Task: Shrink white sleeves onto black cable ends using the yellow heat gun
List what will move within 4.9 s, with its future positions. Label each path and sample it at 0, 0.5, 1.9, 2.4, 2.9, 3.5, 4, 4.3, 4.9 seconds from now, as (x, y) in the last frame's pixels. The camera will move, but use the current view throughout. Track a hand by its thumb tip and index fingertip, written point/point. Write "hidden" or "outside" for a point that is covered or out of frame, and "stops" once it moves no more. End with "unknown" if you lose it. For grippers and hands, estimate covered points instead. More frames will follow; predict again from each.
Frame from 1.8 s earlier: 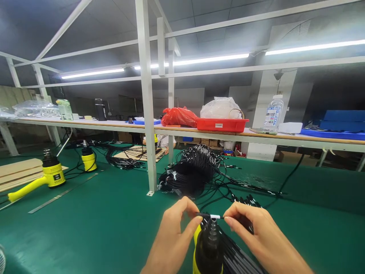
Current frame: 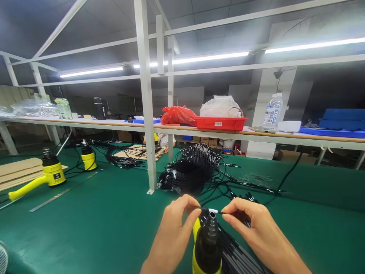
black cable with white sleeve: hidden hidden hidden (241, 192) (218, 231) (213, 215) stops
right hand: (224, 212)/(226, 225) (224, 214)/(228, 228) (224, 224)/(226, 224) (246, 192)/(248, 205) (222, 227)/(235, 249) (219, 211)/(230, 225) (221, 209)/(231, 222) (222, 211)/(230, 223) (223, 211)/(228, 227)

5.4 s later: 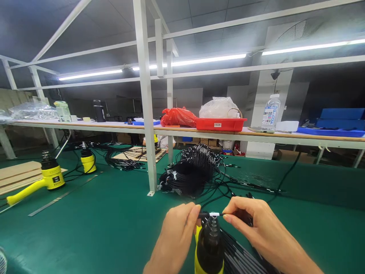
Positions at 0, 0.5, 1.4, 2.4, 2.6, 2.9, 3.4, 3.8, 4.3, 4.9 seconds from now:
black cable with white sleeve: hidden hidden hidden hidden hidden hidden (224, 219) (236, 200) (229, 212) (222, 227)
left hand: (198, 204)/(196, 228) (200, 209)/(200, 219) (200, 212)/(201, 215) (187, 205)/(185, 212) (188, 207)/(183, 215) (186, 209)/(181, 216) (187, 213)/(182, 222) (187, 209)/(184, 220) (192, 203)/(194, 214) (201, 221)/(199, 237)
right hand: (223, 213)/(230, 227) (226, 212)/(231, 226) (228, 213)/(233, 222) (252, 196)/(252, 190) (229, 216)/(230, 213) (222, 228)/(224, 225) (224, 220)/(226, 220) (238, 199)/(240, 208) (241, 208)/(256, 231) (229, 225)/(251, 244)

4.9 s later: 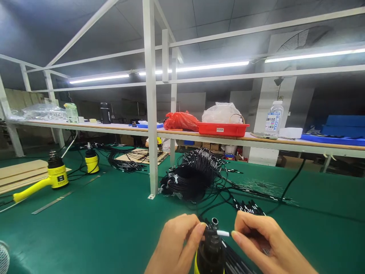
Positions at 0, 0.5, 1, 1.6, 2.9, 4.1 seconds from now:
black cable with white sleeve: (223, 233) (218, 224) (217, 220) (217, 218) (216, 220) (227, 194)
left hand: (203, 225)/(200, 242) (202, 216)/(197, 235) (202, 214)/(199, 228) (202, 218)/(201, 226) (201, 209)/(198, 239) (191, 203)/(190, 197)
right hand: (230, 231)/(253, 252) (225, 222)/(243, 234) (223, 219)/(238, 230) (224, 218)/(238, 230) (225, 218)/(229, 236) (235, 199)/(238, 211)

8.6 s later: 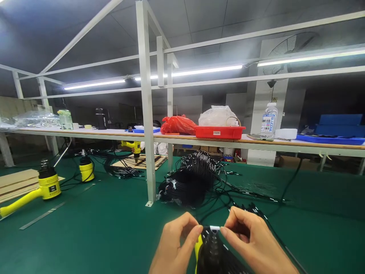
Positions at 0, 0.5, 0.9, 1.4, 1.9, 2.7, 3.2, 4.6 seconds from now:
left hand: (201, 223)/(199, 234) (200, 228)/(200, 236) (198, 215)/(193, 244) (200, 219)/(199, 238) (201, 224)/(202, 234) (197, 216)/(194, 240) (197, 217)/(191, 242) (188, 221)/(183, 230)
right hand: (222, 227)/(232, 238) (224, 228)/(226, 238) (227, 228)/(228, 245) (227, 226)/(227, 241) (228, 228)/(227, 240) (225, 224)/(231, 245) (225, 226)/(235, 251) (233, 249)/(236, 252)

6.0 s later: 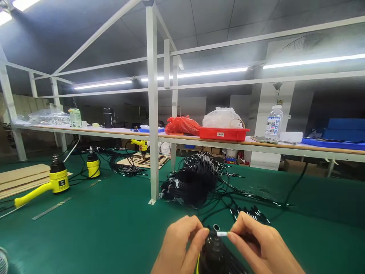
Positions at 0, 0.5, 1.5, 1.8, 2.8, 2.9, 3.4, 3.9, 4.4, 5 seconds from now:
black cable with white sleeve: (222, 234) (218, 226) (218, 227) (219, 224) (219, 224) (218, 227) (217, 226) (220, 218) hidden hidden
left hand: (204, 229)/(202, 247) (202, 220)/(201, 236) (203, 215)/(199, 239) (204, 219)/(203, 232) (204, 218)/(204, 229) (202, 213)/(199, 236) (202, 214)/(199, 232) (199, 211)/(199, 215) (192, 217)/(187, 227) (190, 218)/(185, 229)
right hand: (230, 230)/(239, 249) (227, 224)/(235, 240) (230, 225)/(232, 242) (229, 225)/(230, 238) (229, 224)/(234, 243) (230, 224)/(234, 244) (229, 226)/(235, 246) (231, 220)/(235, 237) (240, 230)/(239, 229) (232, 221)/(233, 226)

